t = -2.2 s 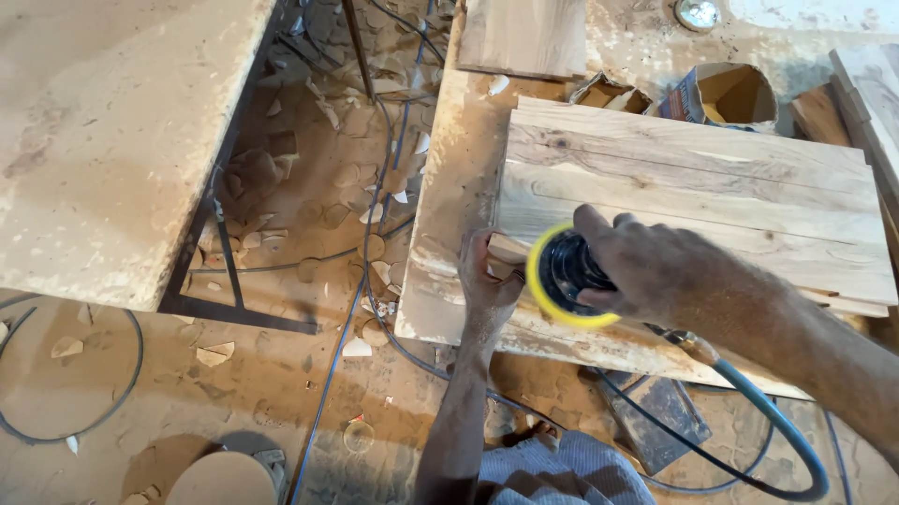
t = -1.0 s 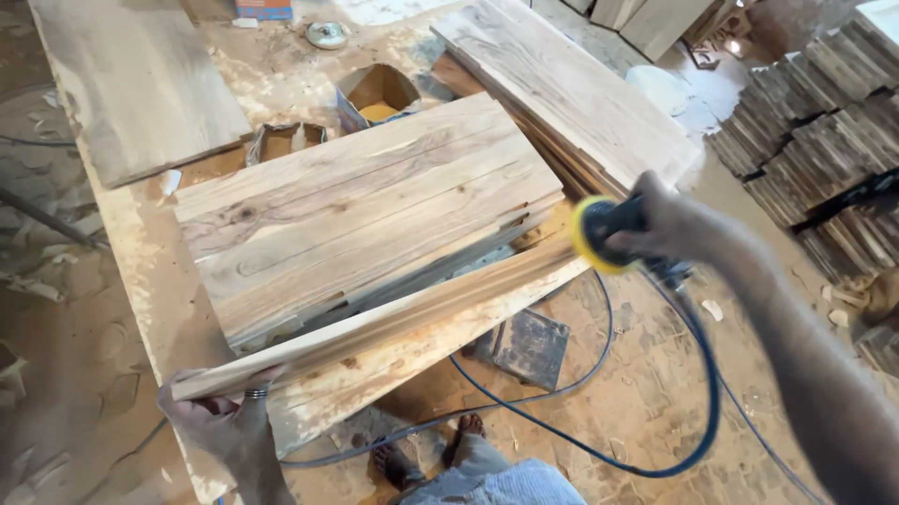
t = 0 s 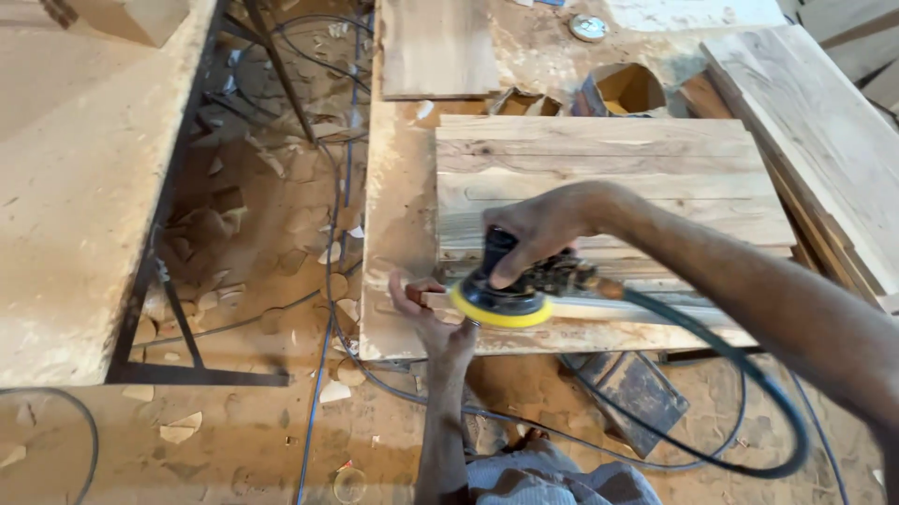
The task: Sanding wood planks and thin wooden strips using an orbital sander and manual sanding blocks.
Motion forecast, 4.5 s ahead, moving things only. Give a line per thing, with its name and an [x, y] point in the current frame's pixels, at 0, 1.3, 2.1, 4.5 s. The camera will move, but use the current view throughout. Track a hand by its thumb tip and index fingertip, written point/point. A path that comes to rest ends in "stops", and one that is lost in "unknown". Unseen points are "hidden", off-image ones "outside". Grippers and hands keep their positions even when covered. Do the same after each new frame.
yellow and black orbital sander: [506, 285] [702, 249] [848, 273] [730, 332]
wide wooden plank with dark grain: [597, 311] [606, 269] [592, 284] [674, 172]
left hand: [486, 302]/[396, 274] [418, 250]/[405, 264] [419, 254]/[411, 267] [760, 192]/[774, 174]
right hand: [501, 289]/[502, 255] [686, 271]/[739, 252] [833, 289]/outside [716, 310]/[760, 308]

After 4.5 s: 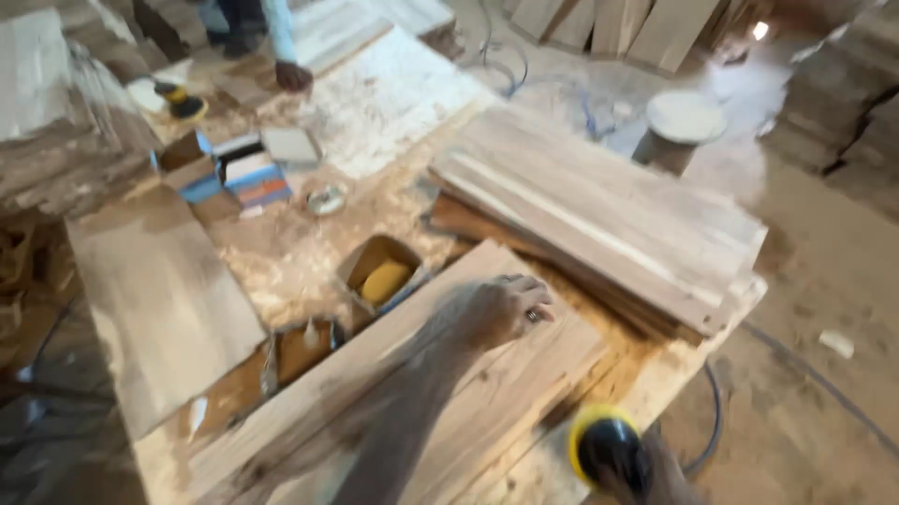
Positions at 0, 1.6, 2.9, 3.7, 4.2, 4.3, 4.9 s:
yellow and black orbital sander: [610, 450] [503, 260] [305, 387] [302, 398] [306, 382] [311, 384] [337, 357]
wide wooden plank with dark grain: [421, 393] [430, 361] stops
left hand: [537, 295]/[536, 271] [509, 201]/[524, 203] [268, 326]/[278, 325] [258, 349]/[270, 347] [271, 336]/[281, 329] [277, 343]/[285, 333] [305, 322]/[313, 308]
right hand: [584, 431]/[622, 396] [505, 225]/[510, 224] [285, 380]/[292, 364] [313, 376]/[314, 374] [300, 372]/[304, 368] [300, 378]/[303, 375] [313, 334]/[312, 333]

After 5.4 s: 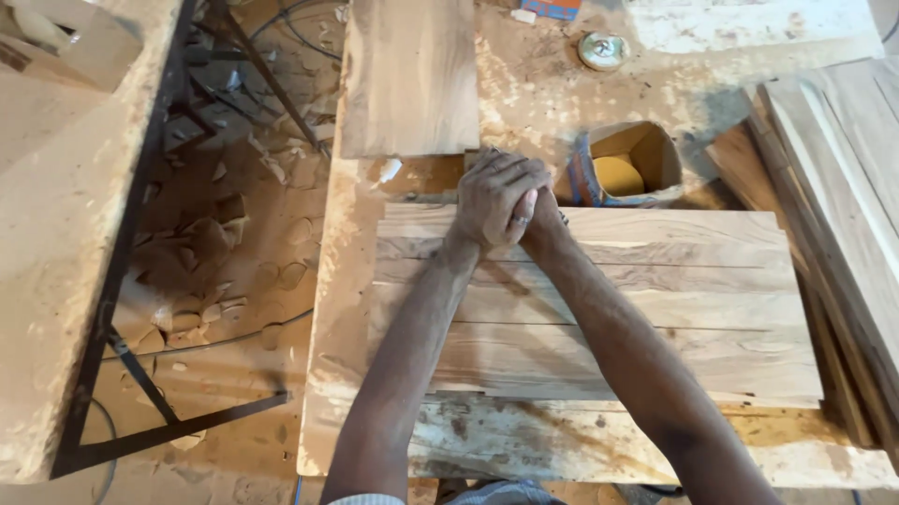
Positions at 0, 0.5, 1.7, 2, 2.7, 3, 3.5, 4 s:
yellow and black orbital sander: hidden hidden hidden hidden [805, 275] [772, 294] [657, 220] [439, 244]
left hand: [537, 192]/[546, 180] [608, 205]/[617, 195] [823, 194]/[819, 193] [864, 210]/[855, 215] outside [777, 305]/[770, 248] [429, 295]/[402, 255] [380, 280]/[374, 266]
right hand: [507, 200]/[508, 200] [560, 209]/[565, 184] [691, 212]/[696, 196] [727, 212]/[733, 187] [795, 247]/[801, 223] [764, 275]/[769, 262] [649, 199]/[653, 189] [422, 220]/[430, 211]

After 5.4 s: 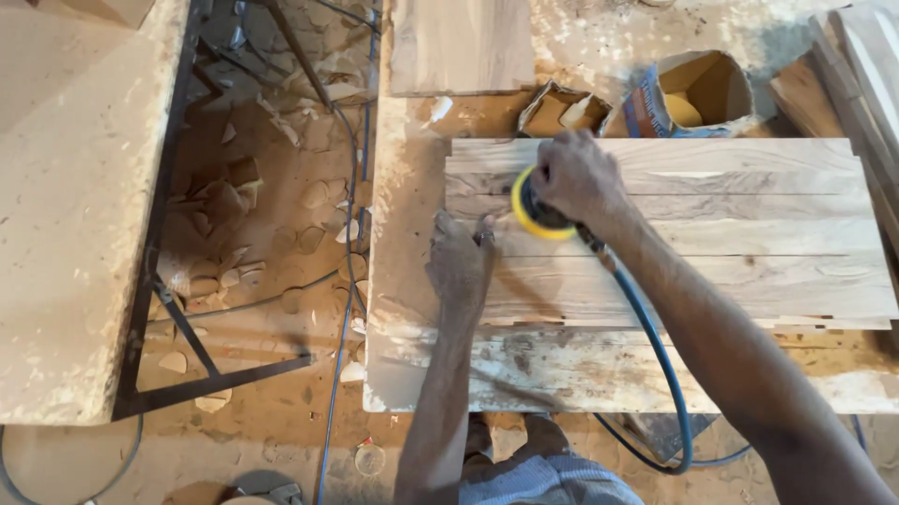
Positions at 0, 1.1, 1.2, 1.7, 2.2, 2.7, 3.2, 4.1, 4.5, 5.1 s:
yellow and black orbital sander: [545, 202] [674, 209] [699, 198] [777, 193] [811, 218] [812, 179] [766, 197] [441, 266] [512, 261] [747, 233]
wide wooden plank with dark grain: [660, 229] [660, 229] [660, 229] [660, 229] [660, 229] [660, 229] [660, 229] [660, 229] [642, 234] [647, 235]
left hand: [490, 216]/[438, 214] [595, 243]/[590, 199] [606, 252]/[599, 208] [607, 289]/[594, 261] [645, 327]/[620, 291] [645, 323]/[623, 290] [633, 326]/[616, 295] [483, 320]/[457, 303] [473, 315]/[437, 284] [461, 308]/[432, 299]
right hand: [534, 180]/[546, 177] [678, 174]/[686, 174] [701, 171]/[708, 171] [786, 161]/[794, 164] [821, 193]/[830, 195] [824, 145]/[833, 146] [772, 172]/[783, 173] [431, 243]/[436, 234] [504, 237]/[512, 233] [754, 204]/[763, 204]

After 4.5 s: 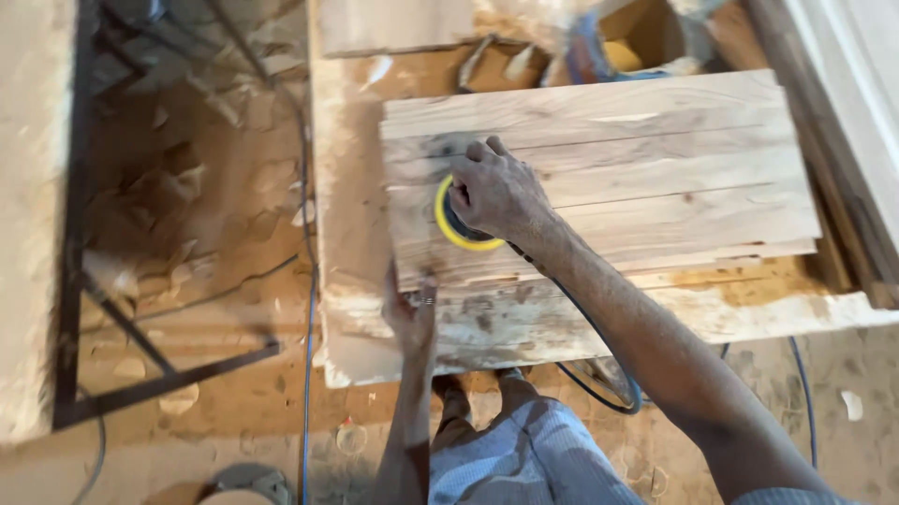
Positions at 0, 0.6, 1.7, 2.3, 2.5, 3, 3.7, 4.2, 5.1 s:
yellow and black orbital sander: [468, 215] [695, 169] [757, 206] [670, 198] [636, 175] [559, 203] [496, 204] [428, 250] [433, 254]
wide wooden plank with dark grain: [596, 177] [599, 180] [576, 178] [574, 167] [572, 172] [568, 174] [586, 167] [602, 162] [612, 170]
left hand: [434, 275]/[394, 249] [423, 272]/[392, 267] [419, 274]/[390, 268] [424, 264]/[395, 253] [419, 263]/[393, 252] [418, 266]/[395, 249] [413, 270]/[407, 250] [404, 274]/[428, 295] [366, 220]/[371, 183]
right hand: [457, 190]/[465, 186] [699, 139]/[708, 139] [764, 177]/[775, 179] [677, 165]/[690, 167] [645, 150]/[656, 150] [564, 181]/[576, 179] [498, 187]/[511, 184] [426, 236]/[440, 230] [429, 249]/[439, 235]

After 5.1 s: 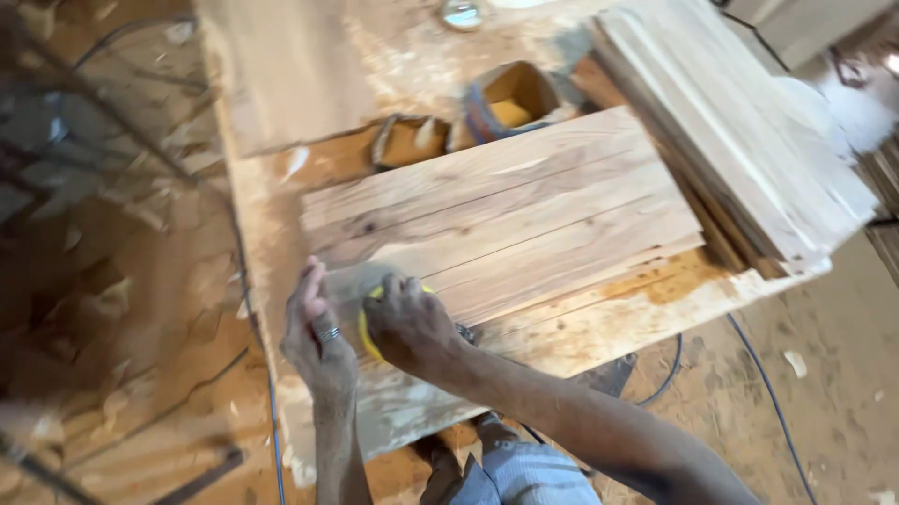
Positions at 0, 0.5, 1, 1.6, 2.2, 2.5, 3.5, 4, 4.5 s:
yellow and black orbital sander: [385, 321] [647, 228] [615, 116] [547, 180] [370, 252] [401, 194] [574, 247] [570, 331] [679, 389]
wide wooden plank with dark grain: [499, 231] [499, 231] [499, 231] [499, 231] [499, 231] [499, 231] [523, 209] [621, 197] [616, 251]
left hand: [307, 309]/[308, 270] [494, 226]/[461, 179] [594, 235]/[578, 186] [496, 234]/[482, 194] [310, 286]/[288, 269] [398, 224]/[373, 197] [490, 149]/[466, 149] [581, 145]/[538, 129] [628, 263]/[608, 266]
right hand: [379, 317]/[387, 301] [641, 208]/[650, 210] [613, 95]/[622, 102] [544, 168]/[553, 170] [331, 270]/[333, 262] [390, 171]/[400, 166] [573, 241]/[582, 232] [554, 359]/[560, 310] [660, 396]/[712, 367]

